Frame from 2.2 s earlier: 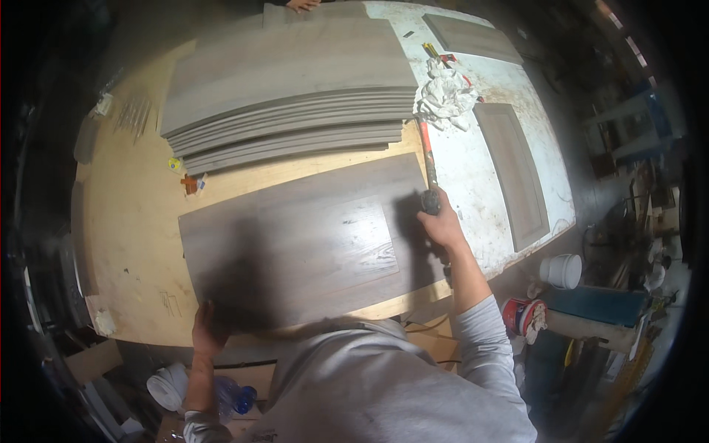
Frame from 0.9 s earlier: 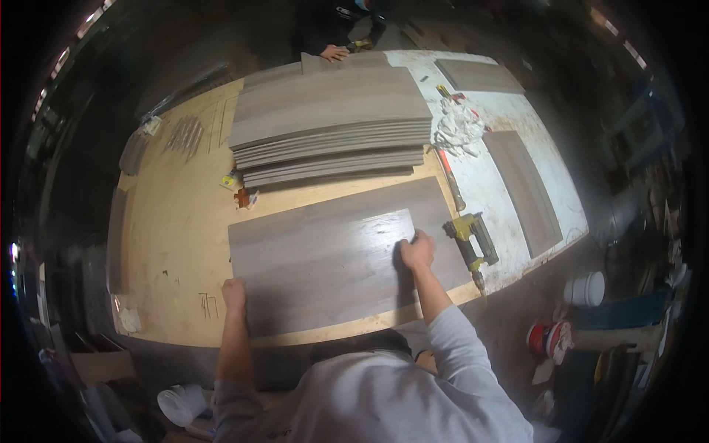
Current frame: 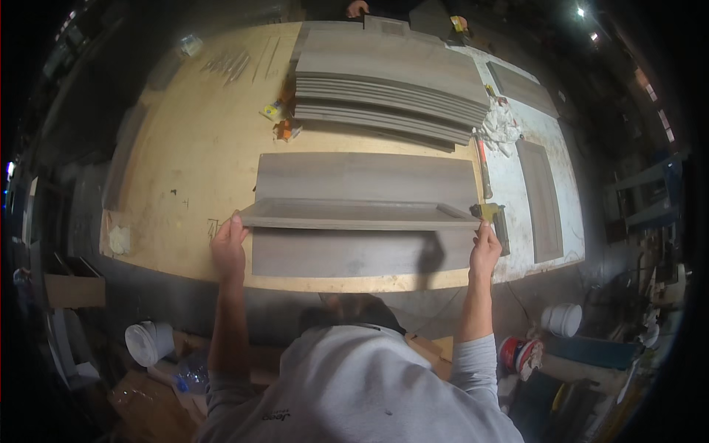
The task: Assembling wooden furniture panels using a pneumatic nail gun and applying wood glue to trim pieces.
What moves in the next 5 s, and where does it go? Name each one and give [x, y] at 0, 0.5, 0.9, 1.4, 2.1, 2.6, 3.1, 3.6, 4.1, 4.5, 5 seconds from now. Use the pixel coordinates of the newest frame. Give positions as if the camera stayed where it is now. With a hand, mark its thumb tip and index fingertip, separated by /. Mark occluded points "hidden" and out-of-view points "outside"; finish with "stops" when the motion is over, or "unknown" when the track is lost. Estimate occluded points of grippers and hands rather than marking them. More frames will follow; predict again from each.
yellow-green pneumatic nail gun: [492, 223] [492, 223] [492, 223] [492, 223] [492, 223] [492, 223] [489, 219] [484, 252] [398, 260] [395, 258] [425, 264]
grey wood panel with trim frame: [360, 215] [361, 231] [358, 235] [378, 192] [371, 217] [375, 224] [376, 219] [368, 218] stops
left hand: [234, 220]/[240, 216] [304, 276]/[296, 255] [264, 218]/[248, 216] [228, 187]/[241, 191] [283, 269]/[273, 244] [282, 261]/[277, 244] [365, 265]/[367, 242] [372, 265]/[375, 242] [366, 267]/[369, 239] [366, 268]/[371, 239] [366, 199]/[364, 183]
right hand: [484, 223]/[480, 221] [471, 249]/[476, 241] [436, 218]/[444, 211] [491, 197]/[479, 195] [454, 263]/[459, 243] [454, 262]/[456, 248] [475, 231]/[491, 209] [488, 253]/[489, 231] [392, 277]/[394, 253] [389, 273]/[392, 247] [416, 280]/[425, 254]

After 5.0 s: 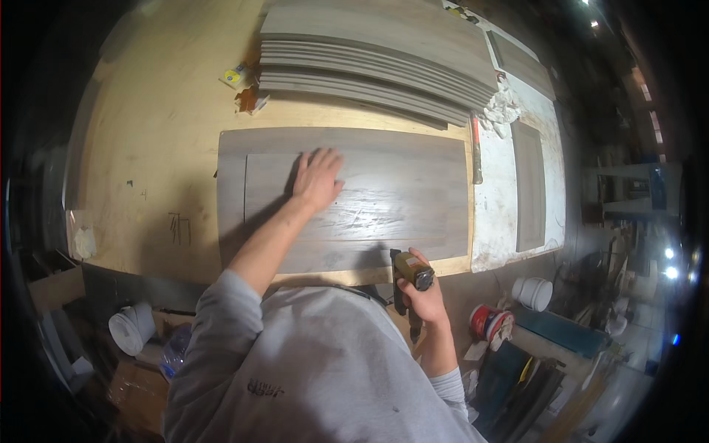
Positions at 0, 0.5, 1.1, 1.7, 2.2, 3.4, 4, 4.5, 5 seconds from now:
yellow-green pneumatic nail gun: [411, 275] [399, 222] [358, 183] [363, 187] [374, 191] [468, 202] [467, 249] [467, 242] [465, 244]
grey wood panel with trim frame: [347, 197] [343, 234] [343, 236] [344, 236] [342, 235] [357, 234] [343, 232] [342, 225] [343, 225]
left hand: [344, 184]/[342, 164] [343, 204]/[340, 191] [337, 212]/[342, 193] [340, 212]/[341, 193] [338, 209]/[338, 190] [310, 208]/[300, 192] [244, 249]/[235, 242] [242, 243]/[232, 241] [244, 243]/[232, 238]
right hand: [398, 283]/[409, 252] [387, 254]/[399, 222] [364, 214]/[370, 189] [365, 213]/[372, 188] [363, 208]/[372, 186] [447, 215]/[448, 194] [461, 245]/[464, 230] [457, 234]/[456, 221] [459, 232]/[462, 218]

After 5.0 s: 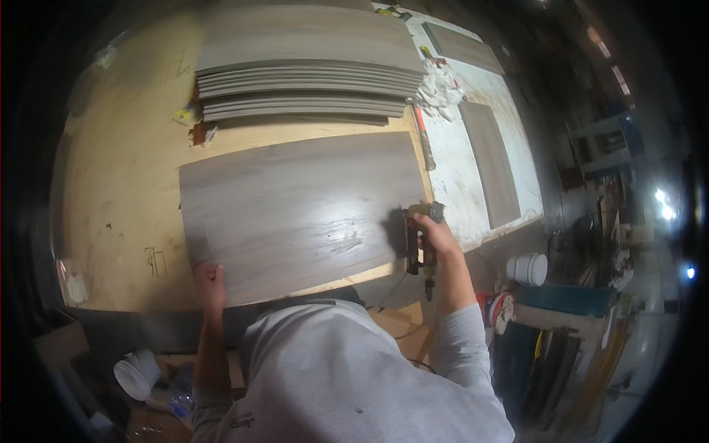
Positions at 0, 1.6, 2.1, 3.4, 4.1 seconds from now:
yellow-green pneumatic nail gun: [421, 225] [350, 241] [440, 187] [451, 194] [451, 194]
grey wood panel with trim frame: [309, 235] [287, 250] [315, 244] [329, 259] [459, 209]
left hand: [218, 268]/[207, 266] [240, 282]/[227, 277] [222, 287]/[212, 284] [160, 269]/[160, 263] [401, 187]/[397, 187]
right hand: [417, 216]/[420, 202] [340, 253]/[339, 215] [430, 193]/[443, 172] [428, 240]/[412, 244] [510, 252]/[502, 245]

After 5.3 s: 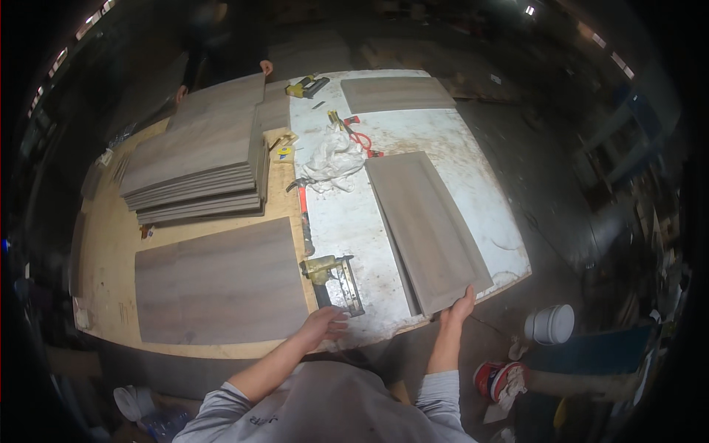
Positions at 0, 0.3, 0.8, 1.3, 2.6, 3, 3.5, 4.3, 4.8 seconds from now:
flat grey wood panel: [194, 144] [194, 144] [194, 144] [194, 144] [194, 144] [189, 154] [182, 180] [200, 309] [194, 302]
left hand: [337, 309]/[342, 312] [331, 310]/[336, 312] [297, 322]/[304, 323] [253, 311]/[259, 312] [238, 316]/[238, 306] [175, 200]/[167, 182] [178, 234]/[174, 222] [187, 343]/[178, 334] [168, 368]/[168, 360]
right hand: [471, 286]/[468, 280] [479, 287]/[484, 291] [439, 293]/[464, 301] [446, 295]/[470, 301] [423, 304]/[451, 298] [419, 306]/[447, 301] [260, 292]/[276, 280] [236, 342]/[243, 345] [155, 337]/[160, 332]

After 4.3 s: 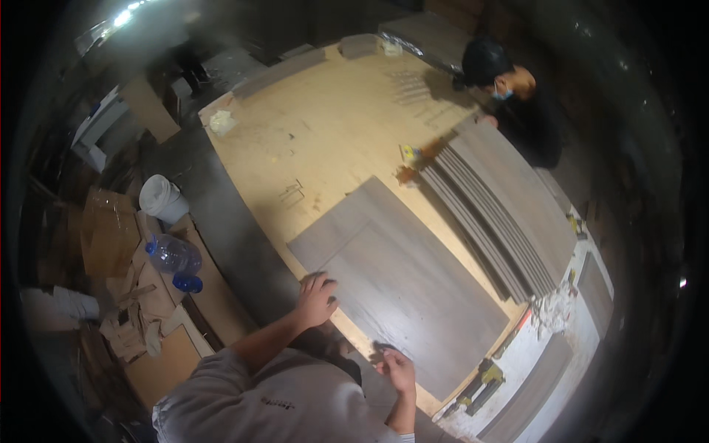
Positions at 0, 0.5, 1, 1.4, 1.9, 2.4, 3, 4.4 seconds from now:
bunch of long mitred trim strips: hidden [276, 75] [276, 75] [276, 75] [286, 72] [286, 82] [339, 149] [353, 149]
left hand: [339, 305]/[339, 288] [282, 291]/[286, 279] [230, 215]/[230, 209] [231, 138]/[234, 130] [263, 94]/[268, 78] [254, 110]/[262, 108] [304, 164]/[304, 167] [317, 172]/[332, 156]
right hand: [385, 352]/[379, 353] [309, 261]/[313, 258] [265, 200]/[275, 197] [264, 176]/[263, 191] [273, 188]/[270, 197] [275, 143]/[279, 149] [318, 174]/[325, 179] [338, 175]/[352, 170]

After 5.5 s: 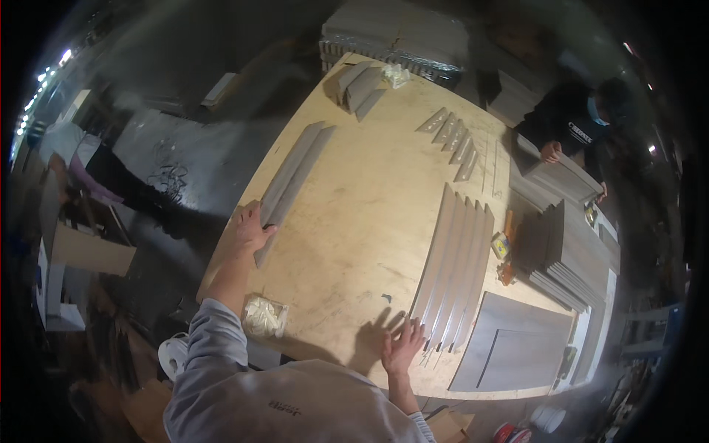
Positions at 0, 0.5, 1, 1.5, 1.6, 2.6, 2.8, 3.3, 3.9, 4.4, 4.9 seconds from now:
long mitred trim strip: [280, 184] [286, 174] [425, 265] [425, 248] [423, 247] [421, 255] stops
long mitred trim strip: [295, 193] [295, 193] [295, 193] [304, 188] [304, 190] [407, 252] stops
long mitred trim strip: hidden [286, 187] [286, 187] [286, 187] [286, 187] [286, 187] [286, 187] [345, 219] [395, 247] stops
left hand: [275, 227]/[257, 202] [271, 221]/[259, 203] [367, 293]/[366, 280] [297, 231]/[286, 210] [293, 225]/[290, 203] [356, 260]/[353, 239] [276, 225]/[265, 208] [328, 260]/[329, 234] [371, 287]/[373, 261] [345, 321]/[347, 307] [351, 326]/[355, 314]
right hand: [388, 333]/[409, 318] [372, 325]/[395, 310] [386, 310]/[401, 300] [397, 298]/[415, 283] [395, 296]/[412, 282] [405, 297]/[417, 285] [409, 297]/[420, 285] [405, 296]/[418, 284] [404, 294]/[418, 283] [387, 342]/[404, 329] [380, 354]/[396, 342]

